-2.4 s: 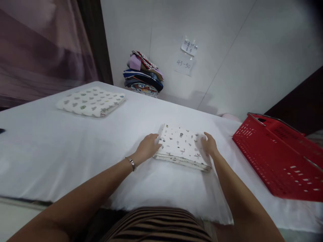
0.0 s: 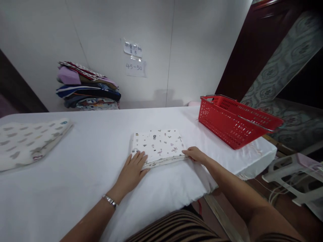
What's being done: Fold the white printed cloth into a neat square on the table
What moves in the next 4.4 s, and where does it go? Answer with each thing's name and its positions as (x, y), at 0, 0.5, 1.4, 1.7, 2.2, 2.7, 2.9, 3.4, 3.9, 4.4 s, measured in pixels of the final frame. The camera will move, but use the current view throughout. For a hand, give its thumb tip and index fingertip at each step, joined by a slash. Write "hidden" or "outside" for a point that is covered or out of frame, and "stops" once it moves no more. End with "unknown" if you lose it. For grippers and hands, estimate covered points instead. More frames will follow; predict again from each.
left hand: (148, 168)/(148, 156) (148, 169)/(148, 157) (145, 176)/(148, 163) (136, 163)/(139, 158) (133, 151)/(132, 151) (131, 154)/(130, 149) (133, 165)/(136, 163) (134, 168)/(136, 173) stops
right hand: (182, 150)/(189, 155) (184, 151)/(187, 150) (165, 169)/(157, 159) (157, 170)/(149, 157) (150, 176)/(141, 165) (141, 183)/(133, 169) (139, 158)/(135, 148) (124, 149)/(129, 138) (118, 150)/(125, 139) (165, 137)/(168, 132)

